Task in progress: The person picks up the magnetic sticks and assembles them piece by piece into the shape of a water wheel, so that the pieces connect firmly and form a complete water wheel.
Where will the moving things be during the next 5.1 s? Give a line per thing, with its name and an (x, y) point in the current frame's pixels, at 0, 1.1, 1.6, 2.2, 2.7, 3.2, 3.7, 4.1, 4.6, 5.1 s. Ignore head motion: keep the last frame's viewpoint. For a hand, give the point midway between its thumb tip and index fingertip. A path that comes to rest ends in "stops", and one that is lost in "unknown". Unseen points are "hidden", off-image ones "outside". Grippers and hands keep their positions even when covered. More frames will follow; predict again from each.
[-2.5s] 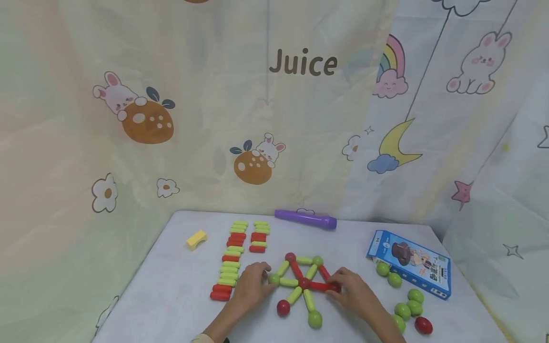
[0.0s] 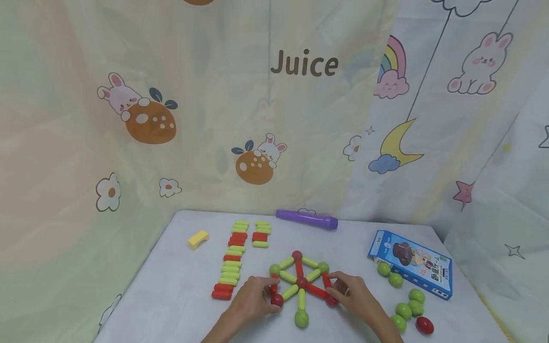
red magnetic stick: (274, 289) (277, 265) (278, 264) (287, 261) (291, 259) (292, 258) (299, 256) (302, 257) (303, 257) (308, 257)
green magnetic stick: (260, 245) (260, 245) (264, 245) (266, 267) (277, 276) (280, 275) (282, 270) (284, 269) (285, 268) (288, 265)
red magnetic stick: (260, 239) (260, 239) (260, 239) (260, 239) (260, 239) (260, 239) (260, 239) (262, 241) (265, 248) (274, 274)
left hand: (283, 298) (267, 249) (260, 249) (266, 274) (276, 286) (281, 282) (284, 284) (265, 244) (261, 254) (274, 280)
right hand: (328, 289) (320, 285) (312, 282) (317, 288) (315, 291) (315, 291) (319, 296) (326, 281) (323, 285) (322, 290)

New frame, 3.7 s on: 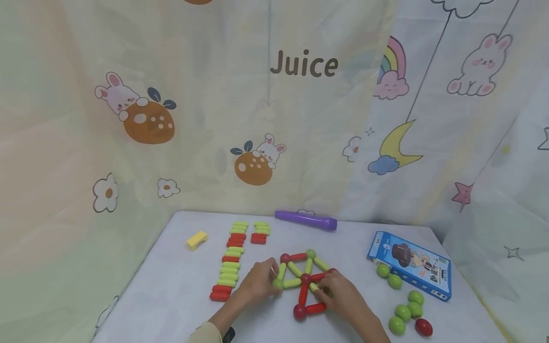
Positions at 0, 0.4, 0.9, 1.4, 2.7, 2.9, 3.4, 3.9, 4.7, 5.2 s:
red magnetic stick: (298, 257) (301, 258) (302, 258) (308, 258) (310, 259) (311, 259) (310, 259) (310, 259) (303, 258) (302, 259)
red magnetic stick: (258, 241) (261, 242) (264, 249) (273, 276) (279, 284) (279, 283) (282, 285) (283, 289) (284, 300) (283, 297)
left hand: (282, 285) (263, 245) (260, 255) (273, 282) (283, 291) (284, 290) (289, 292) (289, 294) (293, 300) (263, 241)
right hand: (318, 297) (325, 282) (322, 287) (321, 291) (320, 293) (319, 293) (320, 292) (321, 292) (333, 285) (361, 292)

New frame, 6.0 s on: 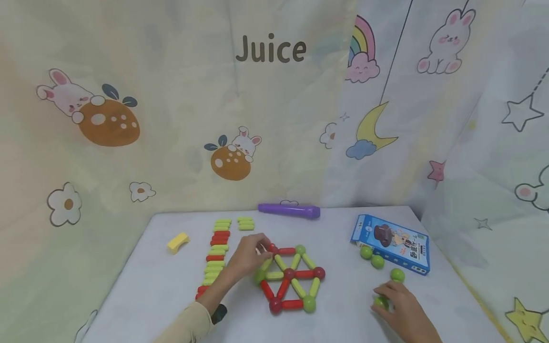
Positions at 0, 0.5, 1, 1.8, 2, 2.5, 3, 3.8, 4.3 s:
red magnetic stick: (271, 250) (288, 267) (289, 266) (289, 268) (291, 269) (291, 269) (291, 269) hidden hidden
green magnetic ball: (381, 304) (379, 306) (308, 264) (291, 258) stops
green magnetic stick: (246, 228) (246, 228) (246, 228) (246, 228) (246, 228) (248, 228) (253, 240) (286, 272) (292, 273)
left hand: (272, 254) (293, 271) (294, 270) (294, 270) (275, 252) (246, 229) (248, 248) (287, 281) (295, 281)
right hand: (374, 306) (373, 310) (307, 267) (290, 259) (310, 260) (318, 285) (314, 280) (294, 262) (294, 261)

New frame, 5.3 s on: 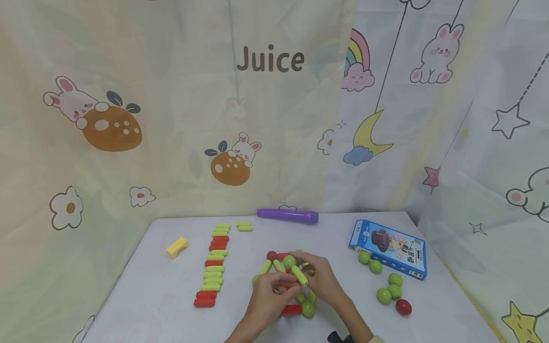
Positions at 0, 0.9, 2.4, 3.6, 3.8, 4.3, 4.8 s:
magnetic stick and ball wheel assembly: (288, 279) (287, 279) (285, 268) stops
red magnetic stick: (283, 255) (283, 256) (294, 247) stops
green magnetic stick: (265, 268) (265, 267) (271, 248) stops
green magnetic ball: (289, 262) (289, 261) (286, 250) stops
green magnetic stick: (299, 275) (298, 276) (286, 263) stops
green magnetic stick: (245, 229) (245, 229) (248, 227) (286, 286) stops
left hand: (302, 287) (282, 313) (244, 230) (290, 290) (294, 293) (292, 292) (276, 281)
right hand: (292, 265) (292, 266) (312, 273) (331, 280) (338, 282) (376, 288) (383, 303)

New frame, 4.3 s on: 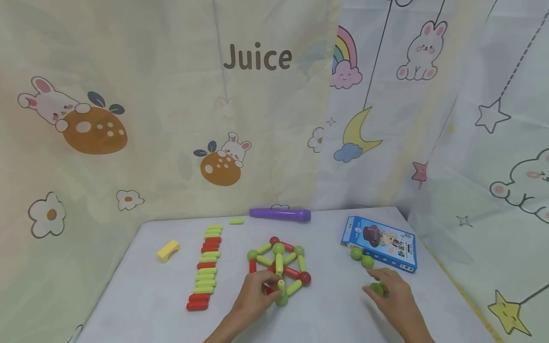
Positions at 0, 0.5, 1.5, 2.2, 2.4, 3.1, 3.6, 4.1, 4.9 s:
magnetic stick and ball wheel assembly: (279, 266) (278, 267) (278, 266) (277, 266) (275, 270) (277, 278) stops
red magnetic stick: (287, 246) (286, 246) (286, 246) (286, 247) (285, 248) (276, 254) stops
green magnetic stick: (264, 248) (263, 248) (262, 248) (262, 248) (260, 251) (255, 265) (256, 265) (257, 265) hidden
red magnetic stick: (252, 267) (253, 274) hidden hidden (249, 270) (252, 289) (254, 292) (257, 291) hidden
green magnetic ball: (278, 249) (278, 249) (278, 249) (278, 248) (278, 251) (279, 260) (279, 260) (281, 259) (283, 256)
green magnetic stick: (279, 263) (279, 263) (280, 262) (280, 261) (281, 265) (287, 275) (288, 275) (290, 272) (293, 270)
green magnetic ball: (377, 289) (375, 290) (280, 279) (281, 278) (284, 282) (297, 292) (298, 292) (302, 288) (304, 284)
green magnetic stick: (236, 222) (236, 222) (236, 222) (236, 222) (236, 222) (236, 222) (236, 222) (244, 231) (272, 267)
left hand: (285, 291) (270, 280) (266, 287) (268, 289) (269, 294) (275, 316) (237, 224) (238, 234) (276, 274)
right hand: (368, 284) (375, 298) (281, 283) (283, 280) (288, 280) (293, 298) (292, 299) (295, 296) (298, 294)

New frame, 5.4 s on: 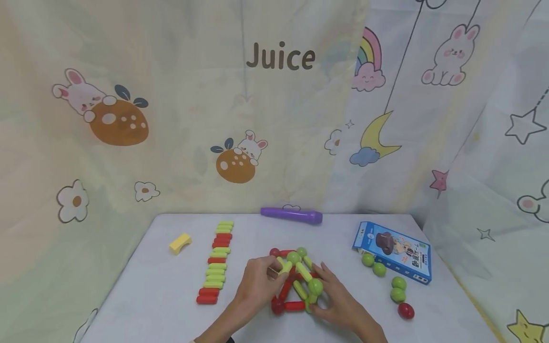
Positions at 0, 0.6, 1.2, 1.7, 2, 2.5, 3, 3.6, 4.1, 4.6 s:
red magnetic stick: hidden (269, 291) (270, 291) hidden hidden hidden (275, 289) (275, 289) (278, 295) (279, 297)
green magnetic stick: (304, 272) (304, 270) (303, 271) (304, 264) stops
green magnetic ball: (316, 287) (316, 286) (317, 285) (318, 276) (319, 274) (320, 271) stops
red magnetic stick: (207, 301) (206, 300) (218, 307) (283, 292) (283, 291) (286, 290) (286, 292) (286, 292) (291, 297) (293, 300)
red magnetic ball: (406, 311) (406, 311) (406, 311) (406, 311) (406, 311) (406, 311) (406, 311) (404, 305) (297, 290) (294, 288)
left hand: (287, 275) (205, 305) (223, 313) (286, 298) (288, 296) (290, 294) (268, 290) (269, 289) (272, 296) (272, 301)
right hand: (308, 295) (310, 292) (310, 292) (312, 279) (313, 277) (315, 276) (403, 302) (401, 308) (303, 292) (295, 292)

